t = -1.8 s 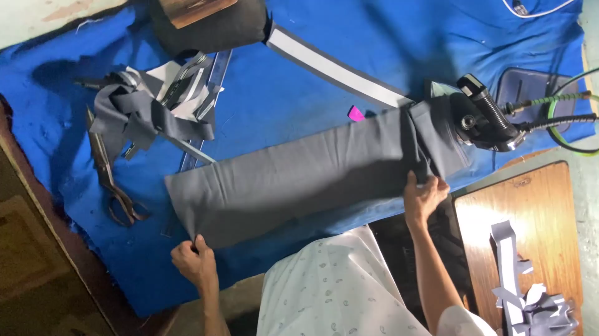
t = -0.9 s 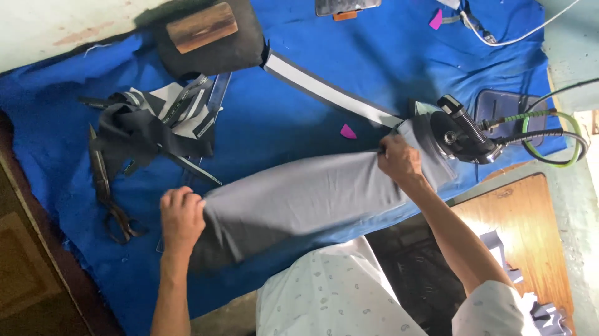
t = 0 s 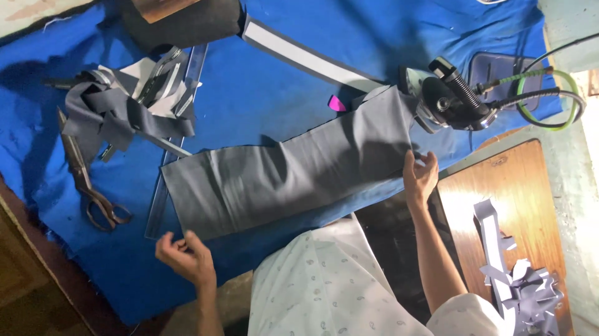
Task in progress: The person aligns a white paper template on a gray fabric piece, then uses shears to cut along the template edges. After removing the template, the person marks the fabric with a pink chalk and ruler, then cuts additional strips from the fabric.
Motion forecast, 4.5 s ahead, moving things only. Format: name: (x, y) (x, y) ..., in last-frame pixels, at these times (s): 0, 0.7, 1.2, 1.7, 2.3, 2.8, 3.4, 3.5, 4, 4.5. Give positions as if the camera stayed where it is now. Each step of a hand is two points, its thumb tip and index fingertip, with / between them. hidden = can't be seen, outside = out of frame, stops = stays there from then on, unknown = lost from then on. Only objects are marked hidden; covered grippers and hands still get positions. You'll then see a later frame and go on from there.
long gray fabric piece: (295, 175) (293, 173) (288, 175) (317, 156) (285, 177) (275, 189) stops
steam iron: (449, 97) (449, 97) (449, 97) (450, 89) (445, 95) (427, 101) (447, 106) (466, 108) (542, 109) (519, 81)
wooden block: (164, 7) (164, 7) (164, 7) (164, 7) (164, 7) outside (293, 43) (345, 77) (440, 119) (200, 7)
left hand: (187, 233)/(172, 233) (192, 230)/(188, 235) (173, 237)/(160, 242) (298, 131)/(292, 120) (378, 150)/(381, 147) (228, 22)/outside (348, 36)/(342, 6) (386, 71)/(401, 35) (453, 116)/(480, 96) (244, 8)/outside
right hand: (410, 153)/(428, 153) (410, 144)/(416, 144) (375, 163)/(378, 158) (448, 90)/(465, 76) (440, 98)/(454, 87) (431, 102)/(438, 100) (446, 108)/(461, 112) (469, 105)/(477, 115) (551, 85)/(546, 104) (528, 56)/(555, 51)

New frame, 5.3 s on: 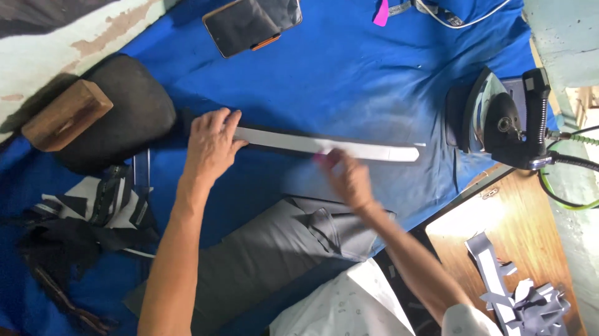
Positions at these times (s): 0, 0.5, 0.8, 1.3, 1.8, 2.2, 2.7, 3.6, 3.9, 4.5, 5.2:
long gray fabric piece: (255, 261) (255, 261) (255, 261) (255, 263) (278, 245) (299, 216) (308, 210) (296, 217) (297, 218) (293, 234) (293, 234)
gray strip with white template: (304, 144) (267, 143) (123, 202) (106, 221) stops
pink tailor's chalk: (323, 159) (395, 60) (400, 62) stops
left hand: (246, 142)/(239, 115) (179, 175)/(169, 179) (50, 252)/(41, 250) (155, 314)/(136, 317) (170, 307)/(139, 326) (168, 296)/(163, 304) (161, 276)/(154, 282) (177, 305)/(156, 306) (191, 312)/(171, 329) (180, 331)/outside (117, 322)/(84, 335)
right hand: (323, 161)/(330, 153) (398, 61)/(398, 59) (385, 124)/(395, 132) (355, 222)/(360, 216) (397, 177)/(431, 156) (437, 147)/(464, 147) (400, 152)/(401, 142) (403, 170)/(420, 152) (403, 182)/(421, 164) (396, 192)/(412, 176) (355, 223)/(370, 202)

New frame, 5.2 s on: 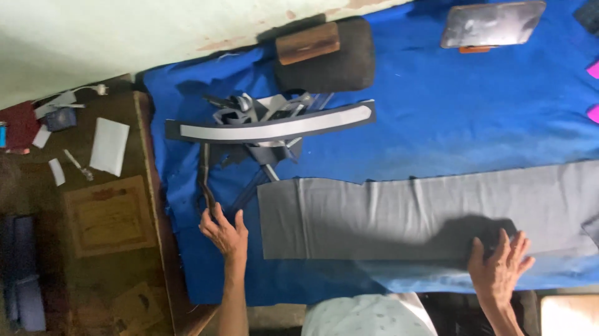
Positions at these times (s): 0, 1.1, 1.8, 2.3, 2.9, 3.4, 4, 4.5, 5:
gray strip with white template: (279, 130) (349, 229) (371, 241) (375, 243) (380, 246) (380, 247) (372, 251) stops
large metal shears: (205, 182) (205, 182) (205, 182) (205, 182) (205, 182) (205, 182) (208, 179) (196, 181) (219, 242)
left hand: (240, 211)/(218, 205) (315, 259)/(310, 251) (283, 237)/(270, 233) (271, 241)/(266, 249) (271, 242)/(257, 252) (252, 227)/(242, 238) (221, 214)/(209, 202) (201, 208)/(195, 213) (194, 251)/(192, 255)
right hand: (477, 246)/(505, 233) (376, 232)/(351, 221) (445, 247)/(436, 254) (445, 246)/(439, 253) (444, 247)/(443, 255) (447, 253)/(452, 260) (297, 289)/(292, 293) (287, 286)/(282, 287) (266, 273)/(261, 272)

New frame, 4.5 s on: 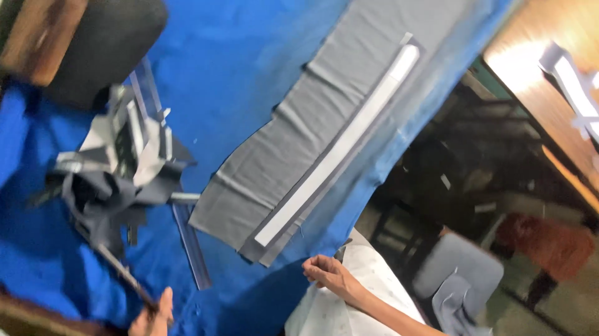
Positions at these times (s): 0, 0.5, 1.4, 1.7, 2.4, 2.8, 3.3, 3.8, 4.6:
long gray fabric piece: (342, 79) (342, 79) (285, 155) (284, 156) (289, 155) (291, 147) (300, 136) (306, 125) (319, 109)
large metal shears: (129, 278) (214, 298) (238, 291) (238, 288) (238, 291) (244, 288) (255, 277) (262, 269) (277, 256)
left hand: (166, 291)/(167, 300) (201, 330)/outside (213, 324)/(214, 330) (212, 322)/(215, 325) (215, 321)/(217, 325) (222, 316)/(220, 326) (232, 304)/(231, 312) (244, 295)/(244, 299) (261, 281)/(259, 284)
right hand: (306, 265)/(304, 270) (278, 276)/(275, 280) (272, 262)/(266, 264) (272, 264)/(267, 266) (272, 263)/(266, 266) (273, 263)/(266, 264) (274, 263)/(267, 263) (275, 263)/(267, 266) (275, 269)/(274, 275)

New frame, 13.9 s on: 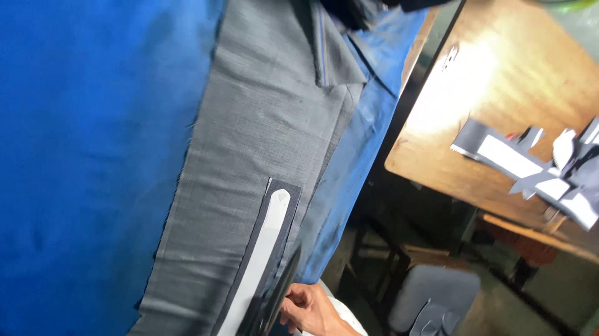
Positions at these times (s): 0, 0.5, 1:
long gray fabric piece: (229, 201) (213, 233) (213, 233)
right hand: (277, 297)/(273, 304) (339, 256)/(340, 269) (341, 177)/(335, 189)

